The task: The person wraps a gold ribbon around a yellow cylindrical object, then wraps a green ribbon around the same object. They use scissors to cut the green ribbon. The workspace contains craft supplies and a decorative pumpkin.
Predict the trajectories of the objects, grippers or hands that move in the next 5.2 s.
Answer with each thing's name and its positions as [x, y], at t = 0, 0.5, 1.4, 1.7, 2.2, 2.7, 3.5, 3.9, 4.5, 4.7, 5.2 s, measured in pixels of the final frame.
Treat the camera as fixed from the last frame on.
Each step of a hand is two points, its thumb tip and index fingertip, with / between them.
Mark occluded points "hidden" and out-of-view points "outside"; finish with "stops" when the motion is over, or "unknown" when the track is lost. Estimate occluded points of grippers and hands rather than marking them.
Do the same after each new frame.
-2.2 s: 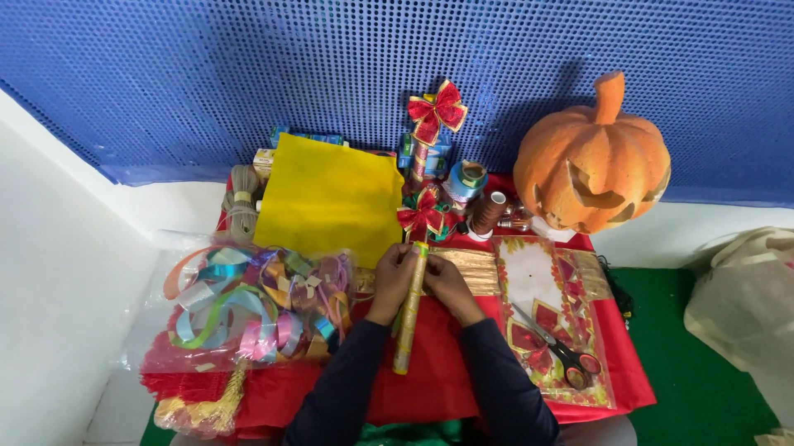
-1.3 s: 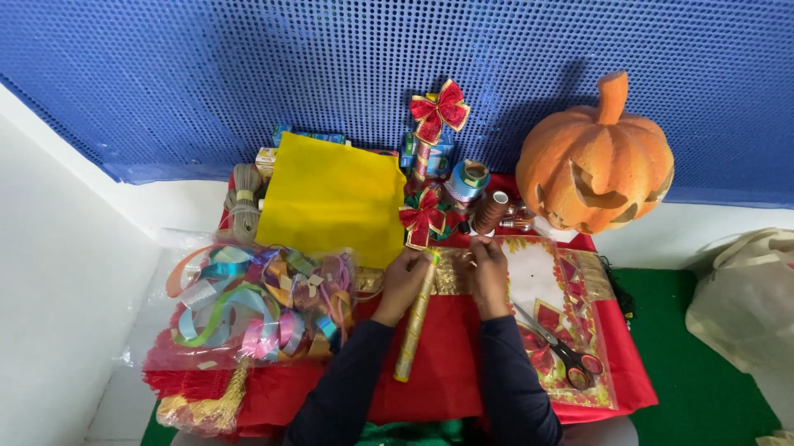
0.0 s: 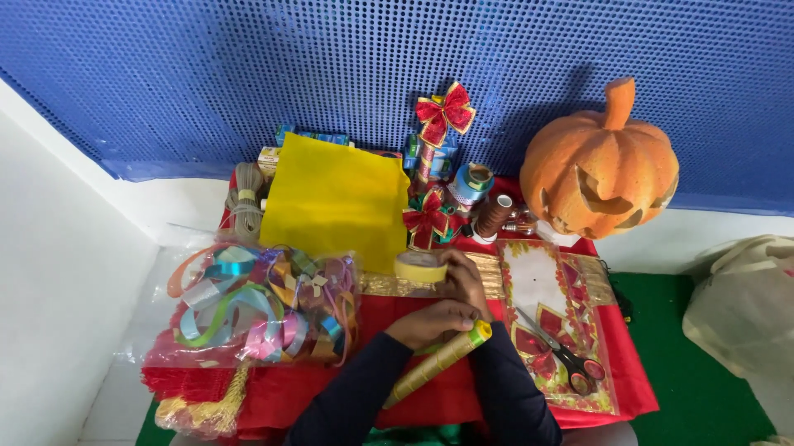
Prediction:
gold-wrapped yellow tube: [438, 363] [407, 325] [399, 350] stops
roll of yellowish tape: [421, 266] [488, 237] [439, 238] [418, 246] [433, 264] [433, 263] [434, 265] [436, 265] [447, 288] [450, 291] [461, 301]
left hand: [477, 324]/[480, 328] [436, 272]/[421, 271] [454, 272]/[446, 250] [424, 254]/[426, 243] [440, 269]/[436, 262] [441, 271]/[438, 259] [440, 272]/[435, 263] [439, 270]/[432, 260] [455, 283]/[440, 299] [457, 286]/[441, 304] [462, 294]/[446, 311]
right hand: [431, 278]/[437, 271] [504, 256]/[493, 254] [459, 252]/[452, 264] [451, 249]/[444, 249] [457, 248]/[452, 241] [452, 250]/[452, 254] [453, 252]/[453, 254] [468, 250]/[461, 240] [577, 365]/[591, 350] [578, 376]/[590, 357] [566, 380]/[574, 358]

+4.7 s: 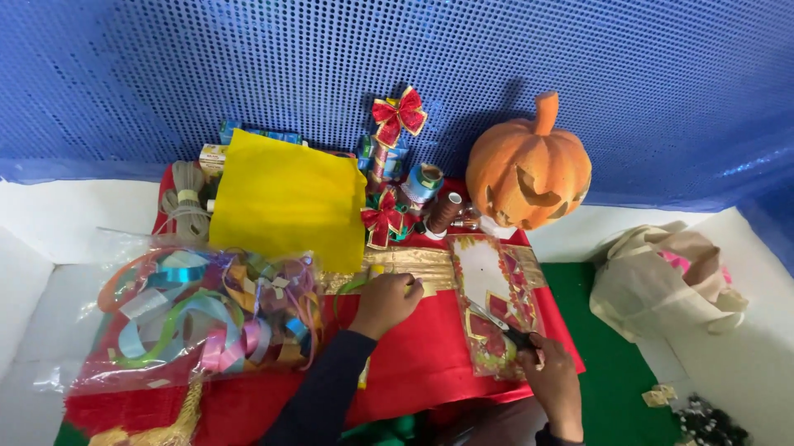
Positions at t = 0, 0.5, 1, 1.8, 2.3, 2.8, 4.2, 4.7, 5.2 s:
roll of yellowish tape: [411, 286] [421, 296] [419, 288] [422, 299] [427, 302] [427, 302] [428, 302] [426, 304] [411, 318]
black-handled scissors: [515, 334] [510, 338] [472, 355] [456, 353] [459, 348] stops
left hand: [417, 281]/[403, 300] [422, 288]/[407, 307] [418, 281]/[405, 301] [426, 289]/[409, 309] [430, 293]/[411, 313] [431, 293]/[411, 314] [432, 294]/[412, 313] [429, 294]/[411, 314] [425, 292]/[419, 295]
right hand: [524, 354]/[532, 336] [516, 358]/[520, 339] [469, 375]/[462, 358] [452, 376]/[448, 371] [459, 370]/[451, 368] [460, 369]/[451, 367] [465, 368]/[453, 368] [461, 371]/[453, 369] [449, 366]/[447, 353]

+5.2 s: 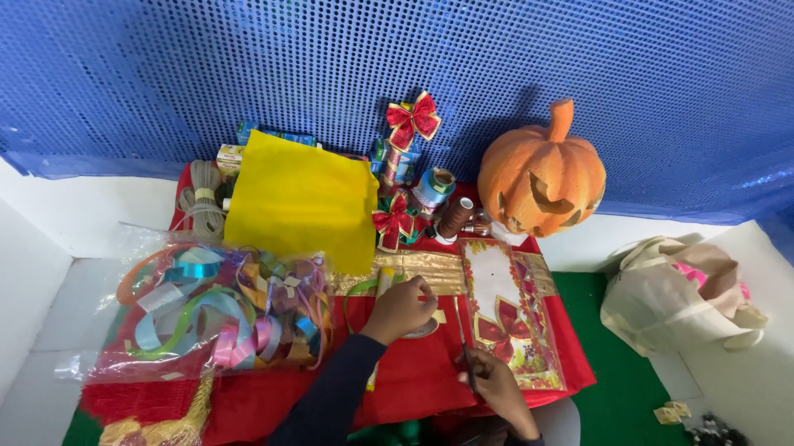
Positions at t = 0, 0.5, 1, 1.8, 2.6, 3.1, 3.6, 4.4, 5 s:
roll of yellowish tape: [419, 323] [413, 333] [412, 335] [412, 335] [428, 324] [437, 340] stops
black-handled scissors: [465, 353] [460, 359] [455, 369] [456, 369] [477, 373] [478, 371] [488, 360] stops
left hand: [434, 298]/[428, 300] [441, 297]/[422, 315] [438, 312]/[434, 316] [437, 316]/[436, 318] [443, 287]/[447, 288] [452, 308]/[464, 302] stops
right hand: [456, 373]/[455, 359] [456, 381]/[453, 353] [466, 384]/[461, 356] [469, 379]/[470, 352] [471, 380]/[459, 363] [473, 386]/[458, 371] [471, 383]/[459, 368] [474, 380]/[461, 372] [471, 376]/[456, 367]

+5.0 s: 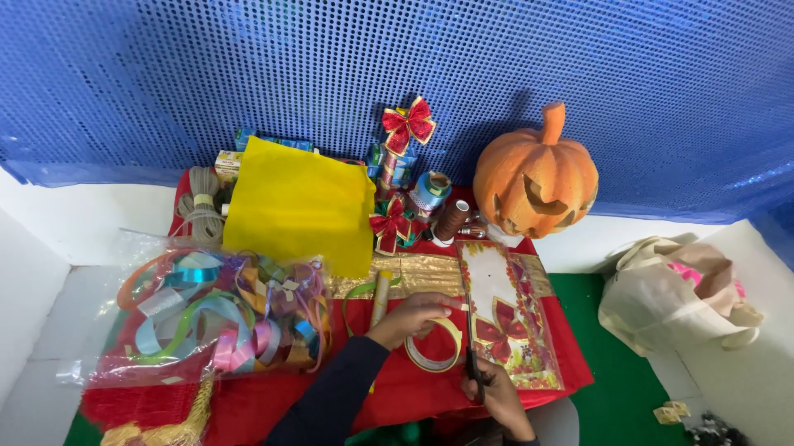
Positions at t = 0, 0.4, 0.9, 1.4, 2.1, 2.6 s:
roll of yellowish tape: [433, 343] [428, 327] [404, 298] stops
black-handled scissors: [471, 353] [465, 362] [445, 362] [403, 346] stops
left hand: [448, 311]/[463, 307] [435, 294]/[443, 291] [393, 262]/[408, 261] [395, 264]/[397, 272] [395, 266]/[404, 268] [399, 266]/[392, 276]
right hand: [467, 376]/[453, 368] [456, 380]/[461, 353] [475, 370]/[472, 351] [435, 339]/[433, 337] [444, 333]/[438, 335] [503, 334]/[506, 334]

